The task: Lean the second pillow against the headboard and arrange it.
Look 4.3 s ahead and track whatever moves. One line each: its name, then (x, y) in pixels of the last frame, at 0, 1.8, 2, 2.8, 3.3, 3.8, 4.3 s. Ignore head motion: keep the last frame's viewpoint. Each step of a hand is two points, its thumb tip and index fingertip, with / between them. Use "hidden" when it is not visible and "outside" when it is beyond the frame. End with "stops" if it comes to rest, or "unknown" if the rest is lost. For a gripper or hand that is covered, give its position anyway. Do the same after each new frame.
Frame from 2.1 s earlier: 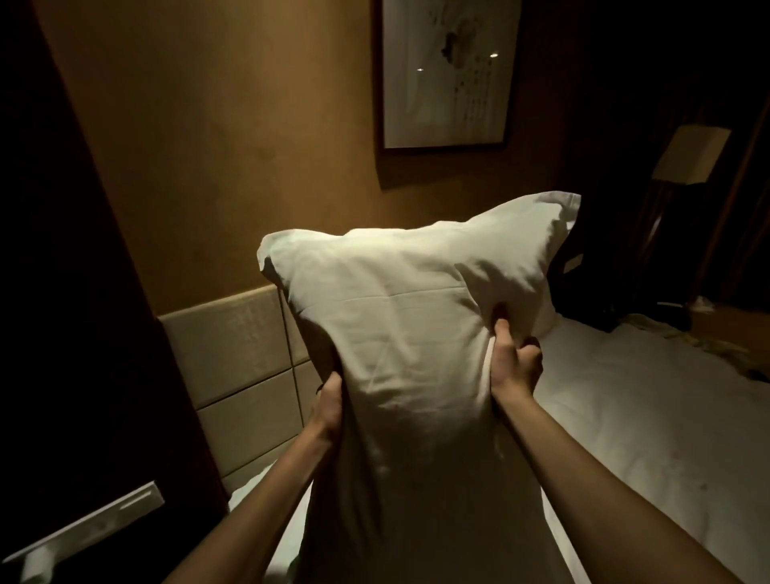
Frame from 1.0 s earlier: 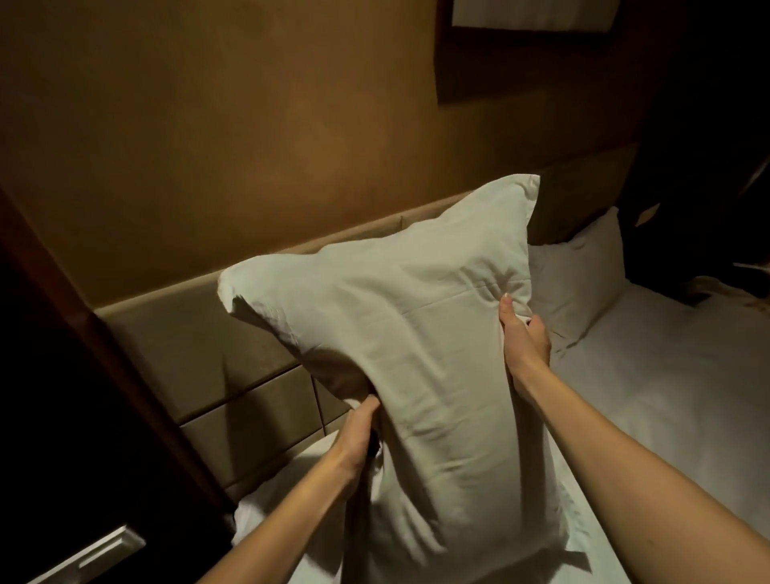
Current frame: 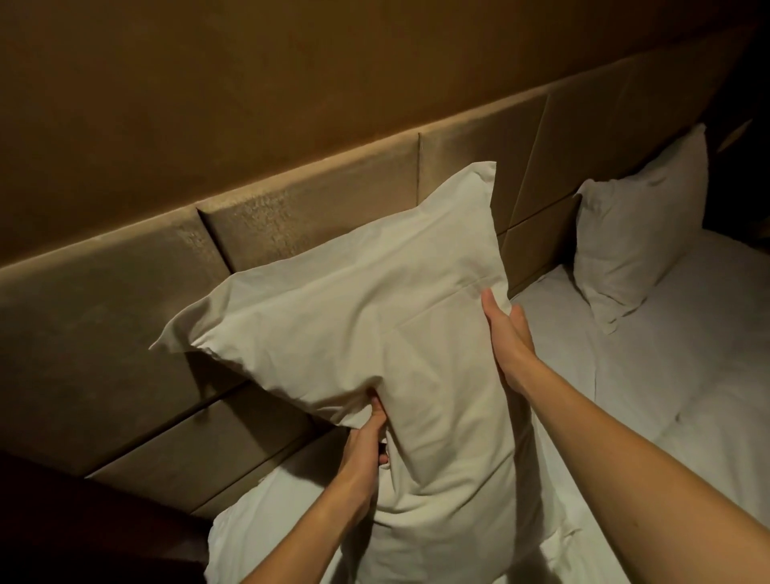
white pillow: (427, 379) (428, 366) (430, 361) (477, 370) (470, 433) (412, 439) (403, 415)
left hand: (382, 394)/(396, 404) (355, 532)/(358, 530) (361, 528)/(361, 527) (386, 488)/(397, 494) (393, 373)/(382, 397) (347, 386)/(335, 399) (361, 372)/(336, 351)

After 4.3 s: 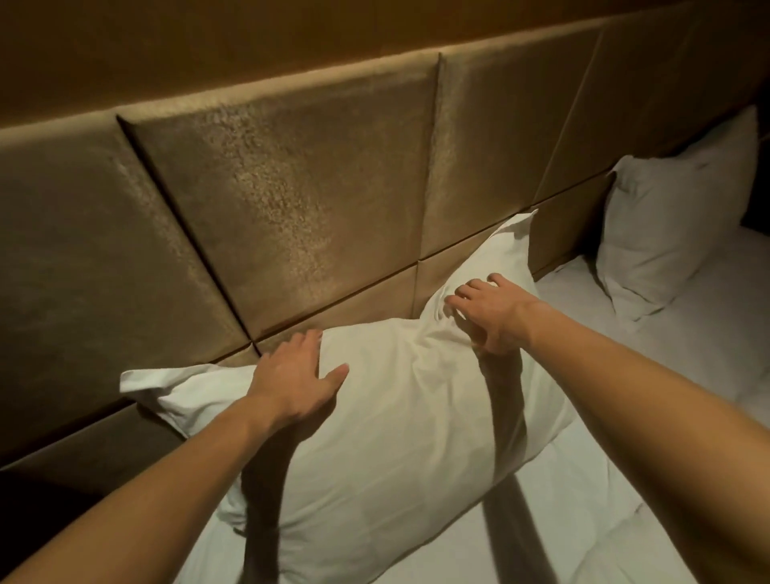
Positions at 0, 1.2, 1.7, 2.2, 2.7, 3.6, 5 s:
white pillow: (397, 415) (422, 399) (418, 393) (415, 396) (416, 415) (395, 419) (394, 413)
left hand: (349, 361)/(321, 334) (349, 354)/(350, 345) (346, 368)/(352, 342) (355, 360)/(348, 333) (322, 389)/(311, 347) (264, 410)/(275, 373) (230, 366)/(258, 351)
right hand: (475, 350)/(448, 302) (513, 300)/(500, 292) (508, 342)/(488, 304) (488, 340)/(488, 305) (406, 471)/(427, 448) (316, 540)/(364, 551) outside/(354, 574)

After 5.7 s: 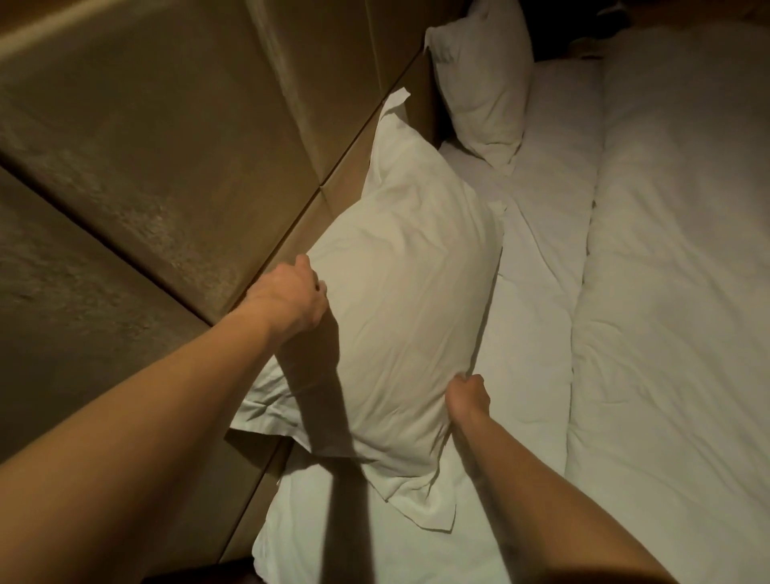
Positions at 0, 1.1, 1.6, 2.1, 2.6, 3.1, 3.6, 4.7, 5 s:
white pillow: (391, 307) (393, 300) (395, 303) (396, 305) (394, 295) (391, 298) (395, 290) (398, 273) (396, 271)
left hand: (322, 279)/(301, 274) (313, 261)/(311, 252) (315, 260)/(311, 251) (366, 209)/(345, 212) (349, 207)/(348, 209) (339, 208)/(337, 206) (383, 179)/(358, 189) (378, 153)/(371, 145) (376, 154)/(369, 143)
right hand: (462, 379)/(467, 385) (464, 369)/(466, 382) (463, 365)/(464, 378) (480, 299)/(477, 318) (485, 305)/(488, 316) (493, 306)/(495, 316) (493, 272)/(486, 289) (501, 254)/(503, 268) (503, 256)/(504, 270)

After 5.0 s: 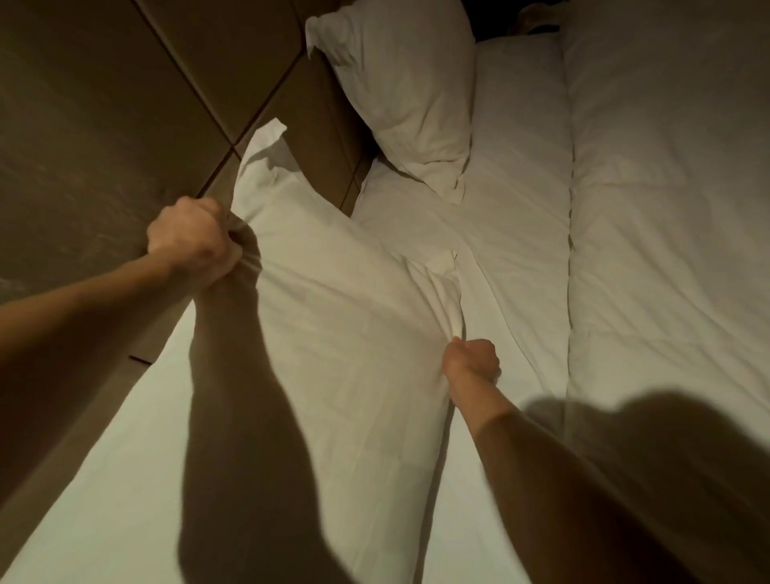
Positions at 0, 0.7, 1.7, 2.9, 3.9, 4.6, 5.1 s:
white pillow: (289, 415) (305, 401) (315, 382) (244, 503) (190, 574) (197, 582) (193, 556)
left hand: (223, 244)/(212, 225) (275, 193)/(245, 208) (243, 198)/(239, 196) (155, 388)/(126, 394) (28, 512)/(8, 552) (39, 517)/(30, 547) (5, 522)/(12, 521)
right hand: (456, 340)/(460, 357) (455, 297)/(462, 311) (472, 323)/(470, 334) (226, 309)/(220, 271) (163, 362)/(164, 347) (175, 374)/(180, 362) (164, 349)/(168, 342)

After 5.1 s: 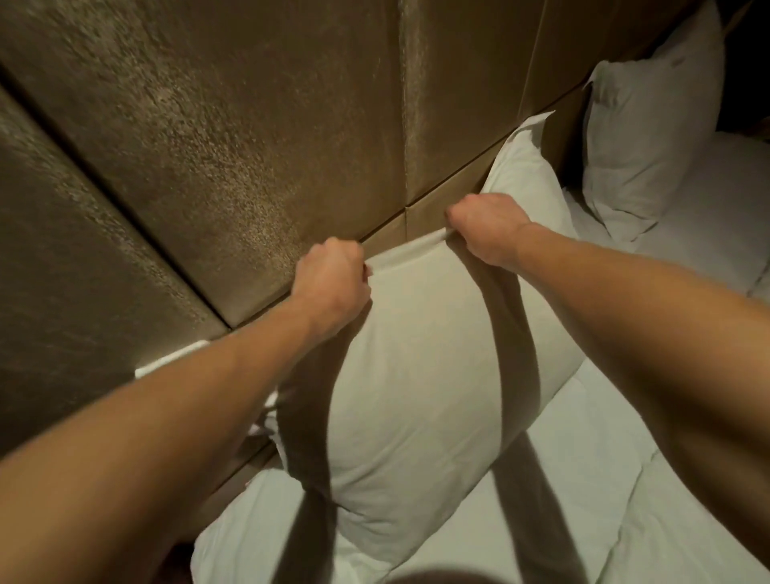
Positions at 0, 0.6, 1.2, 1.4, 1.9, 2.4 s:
white pillow: (415, 349) (413, 357) (422, 344) (427, 341) (427, 345) (432, 339)
left hand: (362, 266)/(354, 270) (364, 276)/(355, 277) (356, 294)/(343, 294) (343, 286)/(332, 288) (346, 292)/(334, 294) (355, 293)/(338, 306)
right hand: (457, 227)/(454, 225) (461, 250)/(461, 247) (499, 222)/(492, 211) (511, 208)/(502, 197) (522, 225)/(507, 205) (525, 232)/(480, 202)

